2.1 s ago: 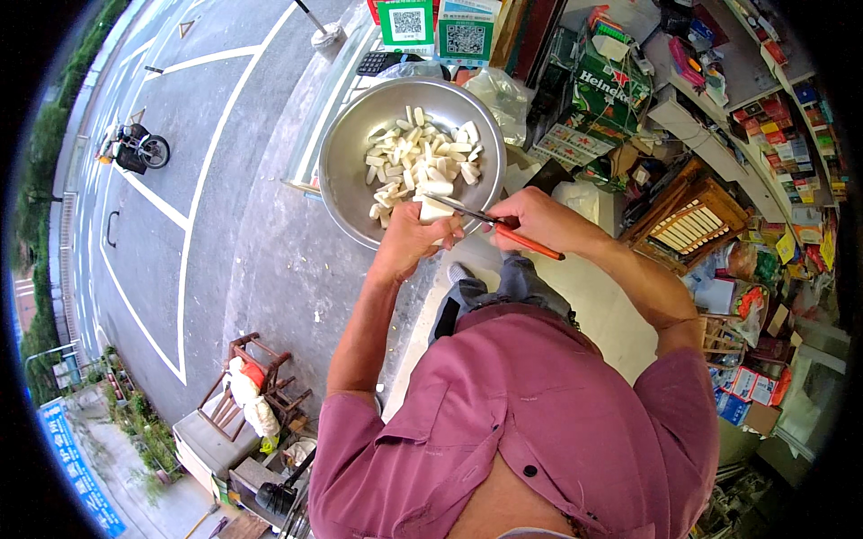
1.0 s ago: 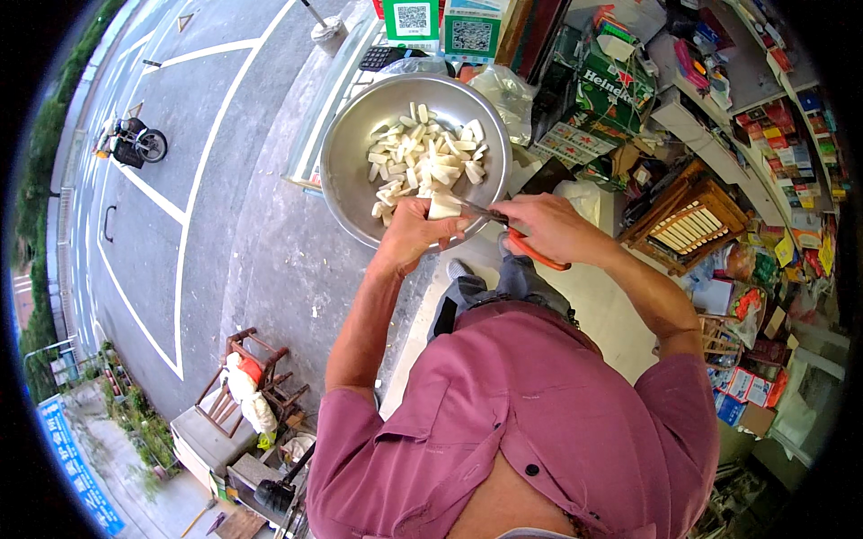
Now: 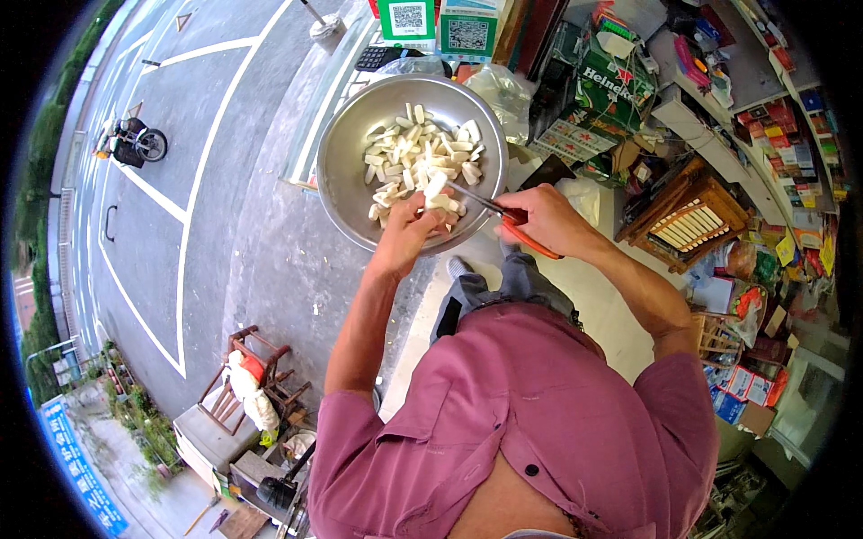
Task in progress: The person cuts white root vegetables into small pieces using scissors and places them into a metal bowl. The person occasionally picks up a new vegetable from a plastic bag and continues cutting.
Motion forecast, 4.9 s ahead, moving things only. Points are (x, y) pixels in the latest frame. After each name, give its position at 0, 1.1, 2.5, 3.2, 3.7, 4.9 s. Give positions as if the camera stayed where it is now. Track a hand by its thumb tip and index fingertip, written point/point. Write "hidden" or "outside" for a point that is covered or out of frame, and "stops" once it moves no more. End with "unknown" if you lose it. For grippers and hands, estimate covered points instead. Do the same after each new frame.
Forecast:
red-handled scissors: (502, 217) (507, 204) (507, 211) (505, 209) (500, 171) (498, 162)
white vegetable stick: (440, 199) (449, 199) (458, 192) (453, 184) hidden hidden
left hand: (445, 214)/(450, 196) (446, 207)/(421, 192) (460, 195)/(449, 190) (458, 191)/(449, 186) (417, 176)/(408, 166) (392, 171)/(378, 141)
right hand: (501, 232)/(495, 212) (512, 225)/(506, 218) (509, 226)/(500, 212) (507, 227)/(502, 214) (499, 190)/(502, 187) (485, 172)/(486, 166)

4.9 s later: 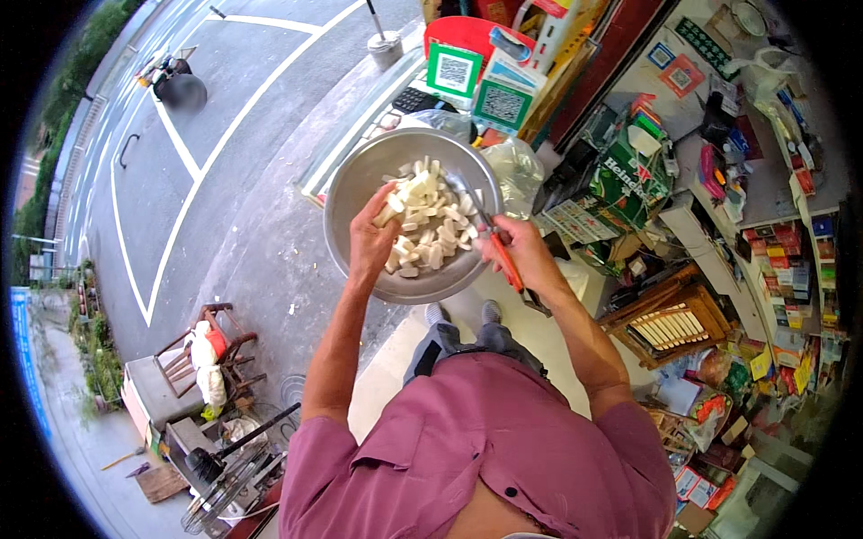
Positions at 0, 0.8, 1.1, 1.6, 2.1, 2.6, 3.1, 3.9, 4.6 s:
red-handled scissors: (492, 237) (458, 168) (456, 176) (453, 183) (455, 181) (462, 168) (471, 255) (481, 276) (483, 282)
white vegetable stick: hidden (433, 204) (432, 195) (424, 210) (401, 193) (381, 212) (409, 242) (422, 266) (424, 266)
left hand: (396, 217)/(392, 185) (417, 230)/(422, 212) (419, 225)/(424, 206) (424, 257)/(441, 228) (407, 210)/(417, 196) (386, 213)/(397, 206) (419, 233)/(428, 235) (435, 255)/(443, 261) (439, 264)/(444, 269)
right hand: (477, 244)/(480, 238) (432, 188)/(446, 160) (429, 200)/(441, 167) (432, 218)/(432, 172) (438, 203)/(442, 170) (442, 176)/(443, 155) (471, 273)/(461, 239) (475, 289)/(473, 273) (475, 307)/(475, 294)

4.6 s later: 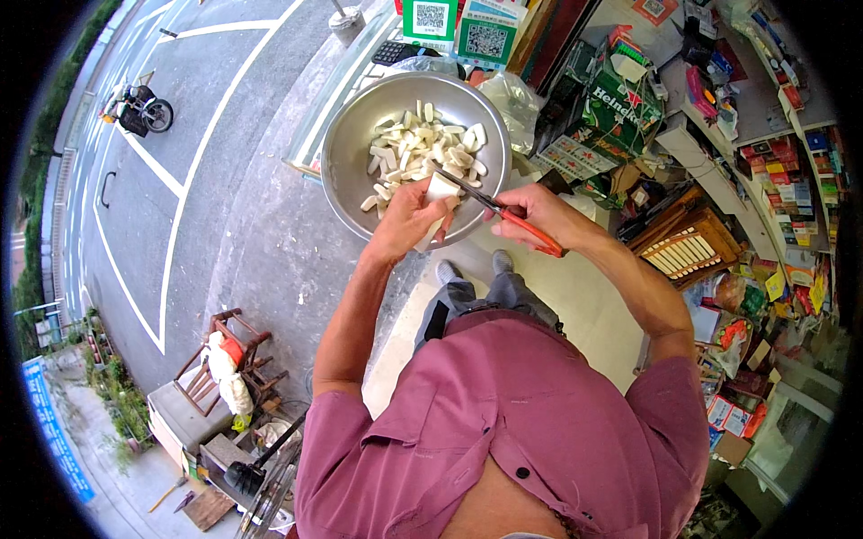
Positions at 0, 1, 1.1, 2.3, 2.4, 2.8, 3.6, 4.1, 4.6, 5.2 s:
red-handled scissors: (502, 212) (494, 224) (494, 223) (496, 222) (495, 221) (501, 208) (503, 225) (501, 229) stops
white vegetable stick: (437, 205) (442, 213) (442, 214) (439, 218) (438, 217) (432, 204) (446, 224) (445, 220) stops
left hand: (453, 199)/(458, 204) (460, 214)/(457, 218) (461, 215)/(459, 219) (460, 202)/(462, 209) (460, 202)/(463, 210) (435, 176)/(451, 196) (455, 211)/(460, 217) (462, 221)/(458, 227) (458, 229)/(455, 231) (457, 229)/(454, 230)
right hand: (499, 238)/(495, 227) (496, 231)/(488, 209) (492, 224)/(486, 199) (494, 238)/(490, 221) (495, 237)/(492, 220) (494, 229)/(493, 217) (499, 242)/(493, 225) (495, 251)/(486, 232) (496, 251)/(487, 233) (498, 255)/(492, 240)

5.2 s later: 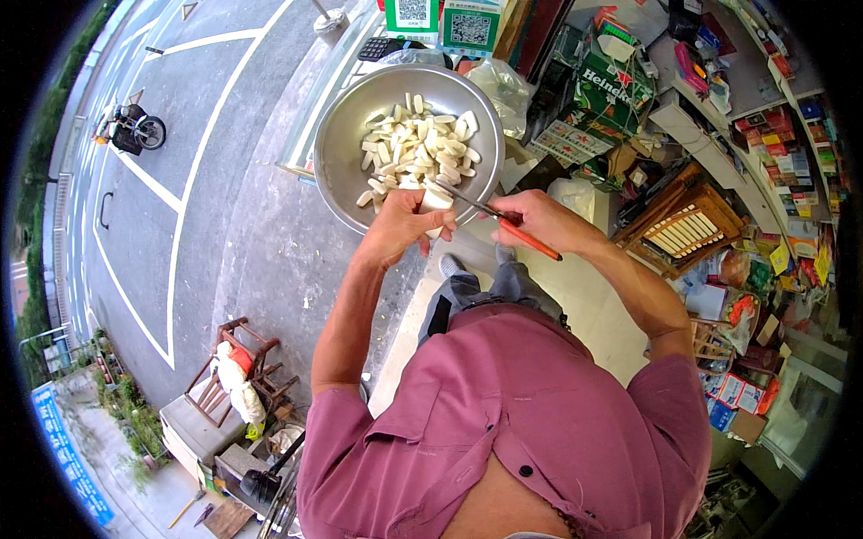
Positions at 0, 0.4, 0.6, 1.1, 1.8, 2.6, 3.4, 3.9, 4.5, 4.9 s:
white vegetable stick: (436, 208) (437, 207) (442, 207) (439, 203) (435, 200) (449, 189) (446, 190) (442, 190) (447, 184) (445, 181)
left hand: (454, 216)/(451, 218) (456, 218)/(455, 219) (461, 220)/(460, 220) (458, 218)/(456, 215) (450, 210)/(456, 203) (450, 191)/(444, 181) (440, 194)/(432, 186) (438, 195)/(430, 184) (438, 187)/(433, 178) (442, 185)/(434, 178)
right hand: (498, 239)/(490, 226) (499, 238)/(489, 218) (489, 229)/(480, 205) (490, 223)/(476, 202) (492, 233)/(485, 214) (491, 235)/(492, 221) (492, 238)/(487, 232) (488, 237)/(484, 227) (488, 227)/(485, 221) (485, 230)/(481, 221)

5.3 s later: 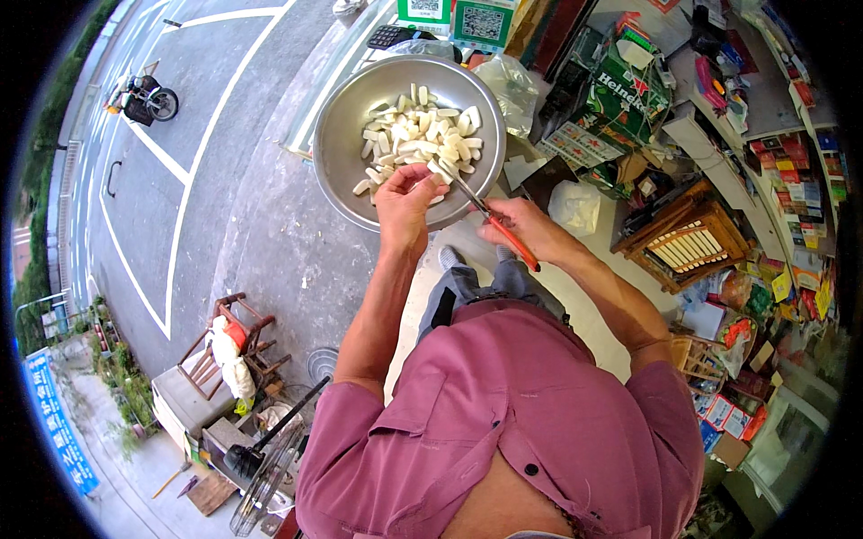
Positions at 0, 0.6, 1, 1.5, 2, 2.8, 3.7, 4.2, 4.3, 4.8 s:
red-handled scissors: (487, 214) (479, 211) (429, 163) (423, 151) stops
left hand: (435, 176)/(429, 168) (422, 179)/(418, 171) (362, 184)/(363, 162) (542, 246)/(538, 230) (548, 194)/(545, 194) (580, 241)/(576, 229) (530, 215)/(538, 213) (544, 182)/(541, 174) (549, 188)/(548, 180) (557, 204)/(551, 196)
right hand: (479, 234)/(475, 216) (471, 226)/(484, 219) (440, 182)/(443, 165) (602, 196)/(600, 196) (561, 212)/(556, 209) (618, 239)/(619, 239) (564, 202)/(565, 203) (565, 198)/(563, 198) (564, 204)/(562, 203) (575, 208)/(572, 199)

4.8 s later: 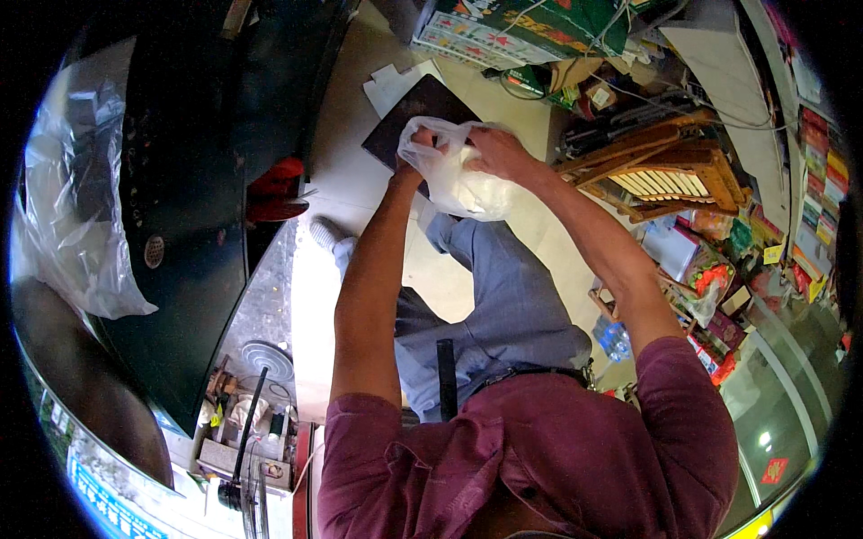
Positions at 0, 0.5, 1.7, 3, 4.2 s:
white vegetable stick: hidden hidden (450, 345) hidden (55, 374)
left hand: (447, 146)/(437, 131) (448, 150)/(439, 135) (353, 413)/(410, 315) unknown
right hand: (473, 165)/(467, 147) (472, 181)/(470, 157) (567, 263)/(579, 210) unknown

